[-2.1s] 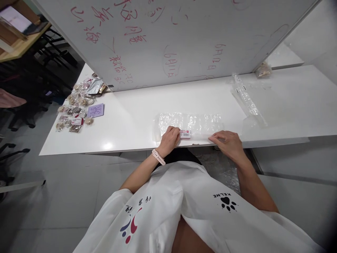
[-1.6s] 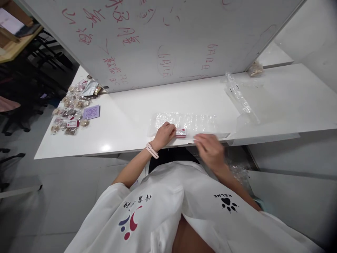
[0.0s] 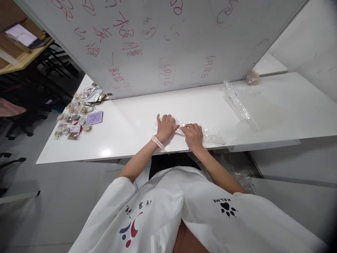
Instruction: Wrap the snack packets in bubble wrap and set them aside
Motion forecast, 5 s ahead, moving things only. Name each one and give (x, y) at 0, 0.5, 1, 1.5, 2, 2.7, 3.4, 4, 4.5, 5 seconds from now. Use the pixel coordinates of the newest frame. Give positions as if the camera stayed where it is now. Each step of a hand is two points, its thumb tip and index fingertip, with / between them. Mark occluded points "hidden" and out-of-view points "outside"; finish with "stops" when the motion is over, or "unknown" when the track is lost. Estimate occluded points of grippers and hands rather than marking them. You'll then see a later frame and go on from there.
small red and white snack packet: (180, 131) (178, 130) hidden hidden hidden hidden hidden (183, 129) (184, 123) (182, 128)
clear ribbed bubble wrap sheet: (185, 132) (184, 130) (193, 131) (200, 132) (183, 124) (179, 128) (182, 128) (183, 128) (184, 123) (182, 128)
left hand: (177, 125)/(175, 123) (164, 130)/(164, 131) unknown
right hand: (188, 129)/(181, 128) (184, 132)/(181, 129) (183, 132)/(181, 130) (204, 151)/(204, 144) (188, 136)/(184, 128) (181, 139)/(179, 130) (184, 140)/(181, 135) (190, 131)/(186, 126) (185, 121)/(187, 123) (182, 135)/(182, 131)

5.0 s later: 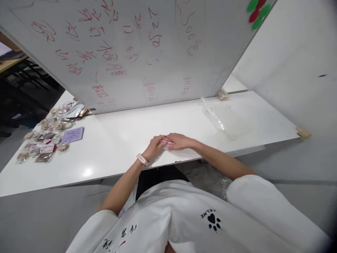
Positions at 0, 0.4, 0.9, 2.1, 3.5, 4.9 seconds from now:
small red and white snack packet: (167, 141) (169, 148) (198, 133) hidden hidden hidden
clear ribbed bubble wrap sheet: (167, 141) (169, 148) (198, 133) hidden hidden hidden
clear ribbed bubble wrap sheet: hidden hidden hidden hidden (161, 133) (153, 143)
left hand: (167, 142)/(168, 142) (167, 147)/(168, 147) (159, 155)/(157, 148) (160, 153)/(163, 148) (146, 141)/(142, 138) (125, 152)/(119, 137)
right hand: (168, 149)/(167, 144) (171, 152)/(169, 149) (200, 135)/(196, 134) unknown

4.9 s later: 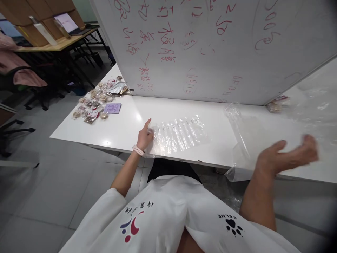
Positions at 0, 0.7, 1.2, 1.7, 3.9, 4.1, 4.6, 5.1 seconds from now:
clear ribbed bubble wrap sheet: (179, 134) (224, 125) stops
green and silver foil pouch: hidden (114, 97) (114, 97) (113, 94) (197, 124) (186, 121) (171, 147) (168, 134)
crumpled clear bubble wrap sheet: hidden hidden hidden hidden hidden outside (203, 115) (190, 136)
silver foil pouch: hidden (93, 107) (93, 106) hidden (109, 97) stops
left hand: (153, 134)/(151, 119) (117, 109)/(98, 102) (100, 114)/(88, 109) (108, 100)/(104, 96) (195, 124)/(198, 124) (184, 121)/(191, 118) (167, 145)/(176, 140) (163, 137)/(166, 140)

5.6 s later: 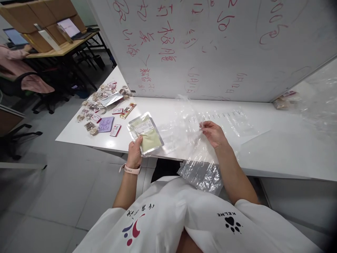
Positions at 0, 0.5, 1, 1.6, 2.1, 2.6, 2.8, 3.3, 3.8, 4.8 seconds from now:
green and silver foil pouch: (146, 134) (149, 140) (150, 140) (130, 148) (159, 136) (169, 140) (169, 138) (169, 139) (178, 135) (177, 137)
crumpled clear bubble wrap sheet: (184, 130) (181, 140) (179, 128) (161, 136) (171, 138) (176, 137) (176, 134) (176, 134) (176, 134) (168, 132)
left hand: (143, 136)/(144, 136) (146, 141)/(147, 140) (149, 141)/(150, 141) (129, 150)/(128, 148) (156, 138)/(157, 139) (165, 136)/(165, 136) (165, 134)/(164, 134) (164, 134)/(164, 135) (176, 127)/(175, 130) (170, 146)/(171, 149)
right hand: (201, 128)/(204, 125) (178, 133)/(173, 134) (180, 99)/(178, 95) (165, 127)/(170, 129) (177, 127)/(179, 129) (188, 126)/(189, 132) (190, 133)/(193, 128) (227, 146)/(226, 148) (228, 151)/(230, 151) (186, 132)/(181, 131)

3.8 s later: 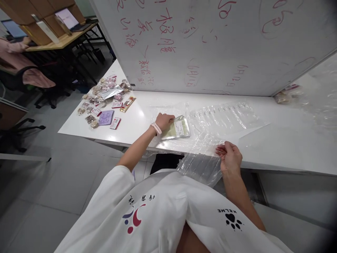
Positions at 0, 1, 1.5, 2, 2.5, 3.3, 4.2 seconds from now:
green and silver foil pouch: (176, 128) (175, 129) (175, 127) (172, 127) (173, 129) (172, 121) (173, 125)
crumpled clear bubble wrap sheet: (174, 125) (166, 124) (170, 122) (169, 120) (171, 121) (184, 119) (187, 121)
left hand: (174, 119)/(174, 123) (168, 138)/(169, 141) (164, 125)/(164, 126) (161, 123)/(161, 120) (172, 133)/(170, 128) (166, 120)/(163, 121) (168, 122)/(164, 123)
right hand: (225, 142)/(226, 143) (183, 123)/(179, 123) (179, 123)/(181, 125) (179, 133)/(172, 125) (180, 129)/(174, 128) (188, 106)/(192, 107) unknown

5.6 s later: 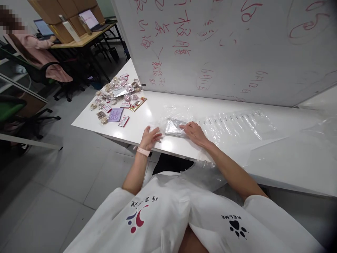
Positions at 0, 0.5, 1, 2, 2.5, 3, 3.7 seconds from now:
green and silver foil pouch: (176, 127) (180, 128) (185, 130) (187, 115) outside outside (320, 100)
crumpled clear bubble wrap sheet: (176, 123) (182, 125) (184, 123) (187, 115) outside outside (320, 100)
left hand: (160, 129)/(155, 127) (173, 121)/(173, 117) (180, 131)/(186, 125) (181, 102)/(178, 94) (217, 167)/(216, 156) (215, 160)/(212, 162) (216, 158)/(214, 161)
right hand: (185, 128)/(180, 127) (184, 129)/(179, 128) (187, 137)/(184, 127) (185, 112)/(188, 112) outside unknown

